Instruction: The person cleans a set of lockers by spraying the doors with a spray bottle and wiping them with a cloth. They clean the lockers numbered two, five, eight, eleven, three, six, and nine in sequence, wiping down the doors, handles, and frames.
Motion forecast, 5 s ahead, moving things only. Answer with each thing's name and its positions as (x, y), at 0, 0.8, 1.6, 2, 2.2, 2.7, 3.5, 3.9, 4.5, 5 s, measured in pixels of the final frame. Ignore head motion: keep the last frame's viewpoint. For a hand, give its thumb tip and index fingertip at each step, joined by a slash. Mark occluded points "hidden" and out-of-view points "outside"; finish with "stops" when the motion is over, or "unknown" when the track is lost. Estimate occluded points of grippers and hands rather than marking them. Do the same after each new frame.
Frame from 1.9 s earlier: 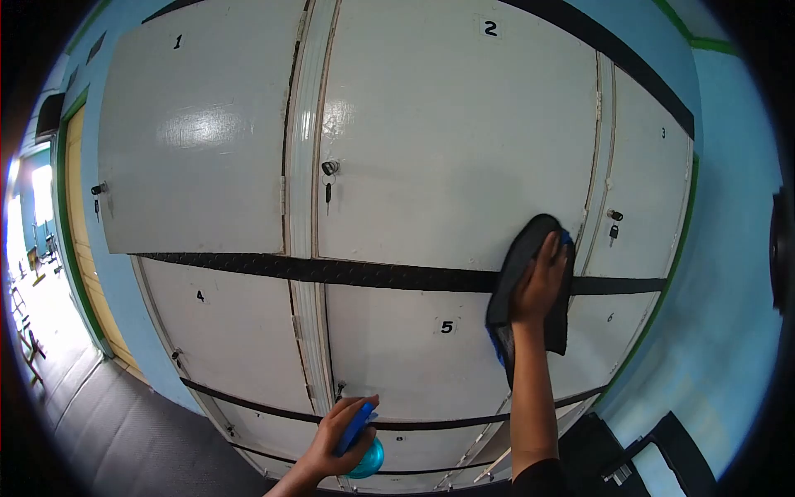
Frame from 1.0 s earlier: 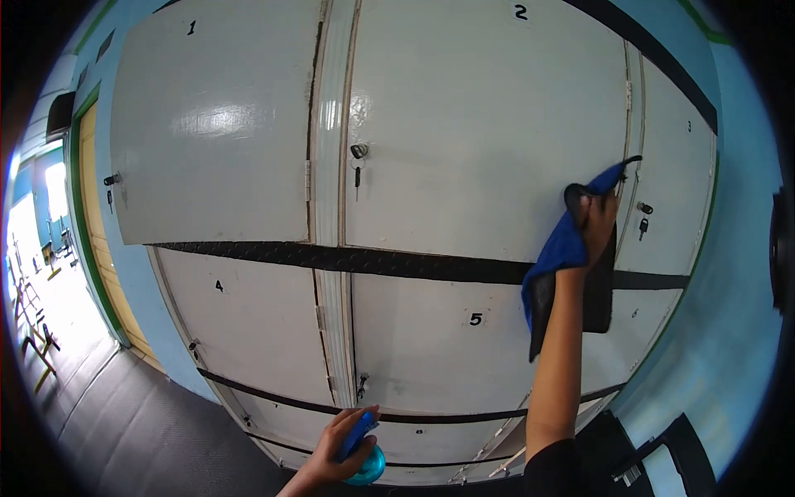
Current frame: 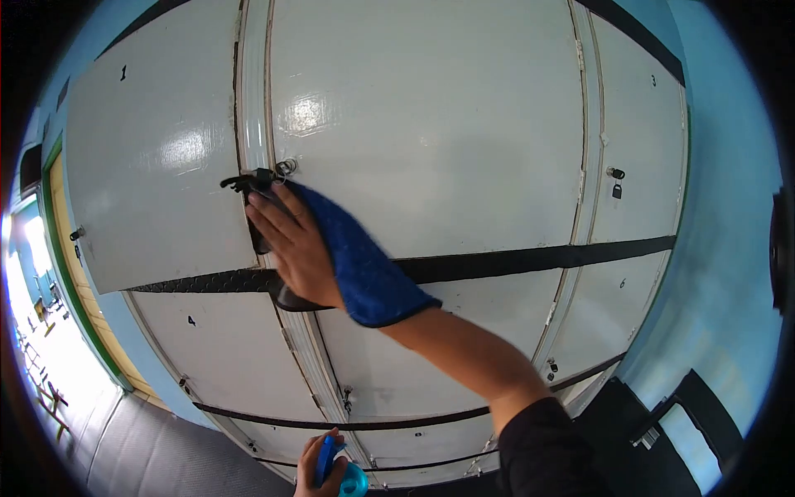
blue spray bottle: (345, 475) (334, 472) (335, 458) (328, 441) (324, 429) (307, 315) (329, 261) (323, 289) (300, 310) (285, 315)
blue and grey cloth: (342, 258) (462, 130) (572, 98) (325, 56) (383, 30) (490, 61) (487, 126) (472, 101) (330, 242) (337, 244)
white locker door number 2: (429, 122) (429, 122) (429, 122) (429, 122) (440, 97) (430, 102) (439, 91) (428, 81) stops
black-headed locker keys: (281, 170) (281, 170) (281, 170) (281, 170) (281, 170) (281, 170) hidden hidden (292, 166) (297, 180)
left hand: (340, 458)/(334, 436) (333, 457)/(321, 426) (336, 443)/(321, 418) (328, 426)/(313, 400) (325, 417)/(310, 388) (315, 283)/(294, 216) (327, 206)/(309, 167) (324, 232)/(303, 173) (304, 258)/(298, 218) (303, 273)/(293, 196)
right hand: (271, 251)/(260, 206) (394, 80)/(420, 45) (536, 49)/(545, 39) (249, 42)/(248, 7) (353, 10)/outside (468, 36)/(471, 5) (501, 72)/(528, 47) (452, 81)/(491, 30) (316, 187)/(286, 154) (318, 187)/(291, 171)

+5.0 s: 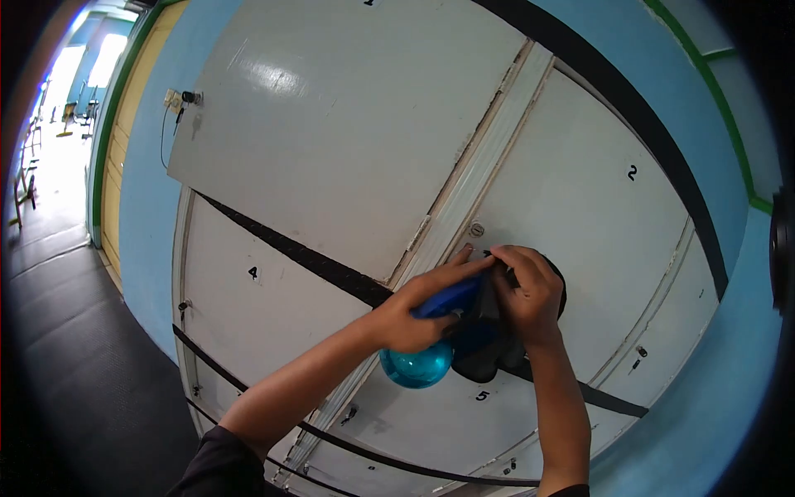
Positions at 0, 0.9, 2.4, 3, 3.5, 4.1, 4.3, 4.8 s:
blue spray bottle: (420, 352) (403, 381) (404, 381) (389, 383) (390, 382) (396, 388) stops
blue and grey cloth: (494, 323) (475, 292) (477, 293) (469, 296) (468, 295) (473, 301) stops
left hand: (456, 329)/(487, 269) (444, 351)/(465, 303) (436, 352)/(463, 291) (421, 356)/(441, 295) (424, 356)/(443, 297) stops
right hand: (498, 270)/(497, 249) (478, 243)/(476, 239) (472, 236)/(480, 228) (471, 241)/(484, 233) (474, 242)/(489, 232) (473, 240)/(478, 232) (471, 242)/(482, 232) (467, 242)/(481, 231)

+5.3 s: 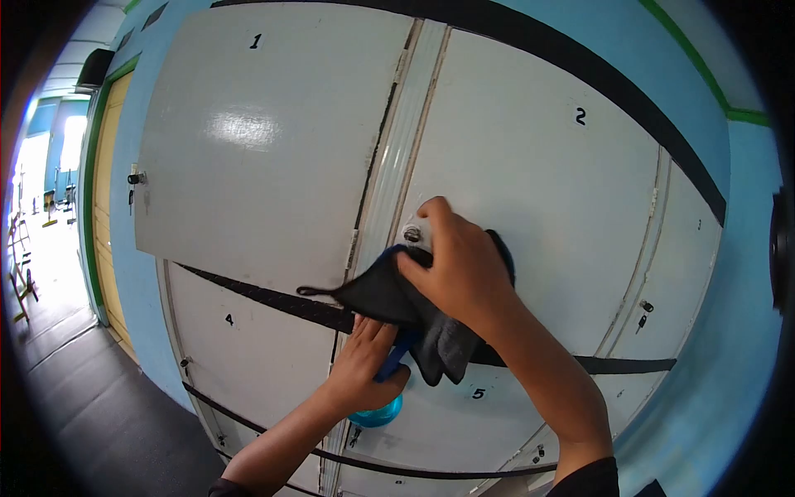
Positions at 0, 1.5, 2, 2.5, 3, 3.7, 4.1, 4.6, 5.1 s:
blue spray bottle: (378, 403) (364, 373) (366, 373) (374, 369) (428, 196) (411, 231) (326, 307) (329, 350) (331, 362)
blue and grey cloth: (416, 304) (595, 125) (481, 167) (560, 104) (628, 172) (582, 128) (448, 180) (590, 132) (464, 83)
left hand: (396, 371)/(402, 308) (394, 333)/(417, 246) (395, 336)/(414, 245) (394, 335)/(416, 245) (467, 117)/(456, 101) (456, 153)/(446, 134) (351, 236)/(364, 162) (350, 298)/(369, 203) (348, 319)/(377, 230)
right hand: (407, 257)/(429, 233) (556, 89)/(593, 70) (436, 177)/(436, 103) (536, 108)/(561, 60) (607, 164)/(616, 147) (537, 119)/(569, 86) (427, 199)/(422, 165) (586, 120)/(597, 85) (461, 84)/(469, 44)

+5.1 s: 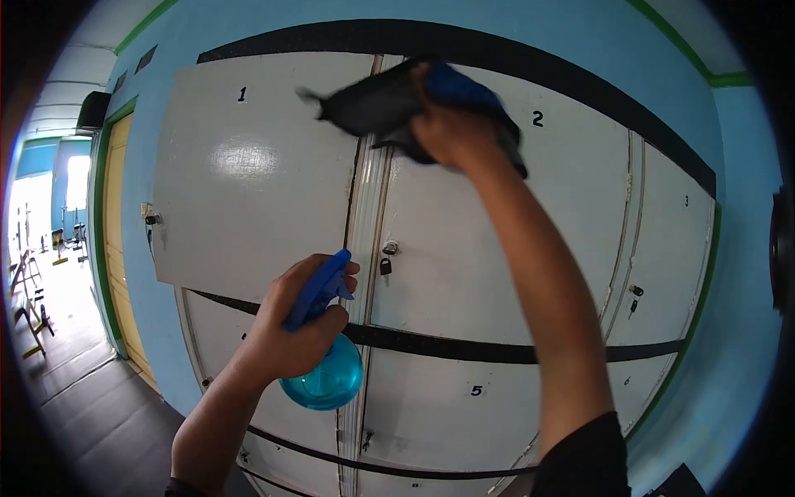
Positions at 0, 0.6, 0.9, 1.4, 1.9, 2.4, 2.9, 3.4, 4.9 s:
blue spray bottle: (320, 354) (294, 363) (347, 363) (314, 377) (269, 373) (295, 374) (358, 209) (350, 222) (268, 417)
blue and grey cloth: (422, 109) (421, 103) (471, 122) (533, 166) (388, 102) (376, 277) (522, 252) (523, 261) (350, 210)
left hand: (333, 320)/(348, 249) (309, 324)/(316, 277) (359, 328)/(371, 276) (326, 344)/(338, 283) (280, 352)/(290, 297) (304, 348)/(314, 301) (384, 144)/(380, 132) (371, 165)/(369, 157) (277, 400)/(288, 373)
right hand: (419, 111)/(423, 72) (368, 105)/(383, 65) (441, 146)/(477, 140) (492, 209)/(500, 199) (410, 86)/(402, 45) (385, 250)/(361, 213) (539, 225)/(526, 188) (538, 242)/(532, 210) (373, 217)/(368, 174)

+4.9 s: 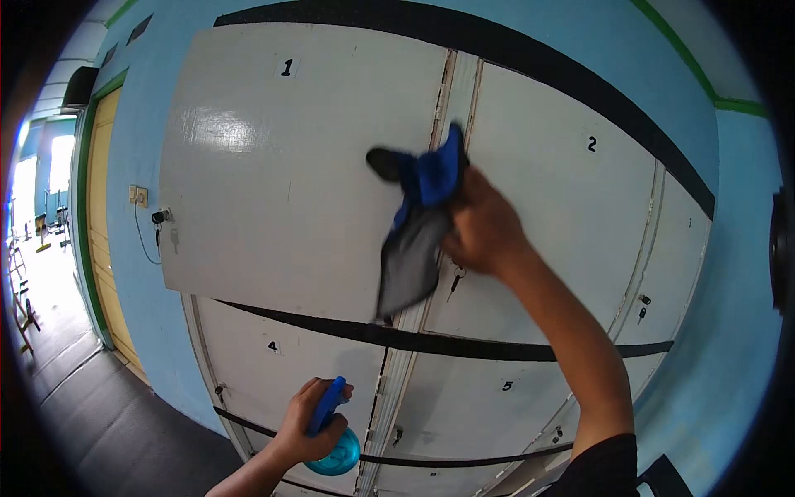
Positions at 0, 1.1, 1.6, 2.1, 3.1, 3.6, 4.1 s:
blue spray bottle: (332, 440) (359, 444) (320, 449) (306, 433) (321, 458) (372, 470) (470, 485)
blue and grey cloth: (417, 217) (412, 235) (409, 184) (427, 81) (404, 318) (424, 419) (485, 468)
left hand: (339, 422)/(346, 391) (371, 428)/(382, 403) (327, 432)/(336, 406) (311, 416)/(320, 391) (324, 440)/(335, 419) (377, 456)/(393, 430) (473, 488)/(486, 467)
right hand: (443, 227)/(440, 181) (432, 252)/(432, 228) (425, 184)/(438, 158) (438, 80)/(452, 57) (400, 329)/(430, 297) (406, 438)/(421, 409) (468, 488)/(476, 473)

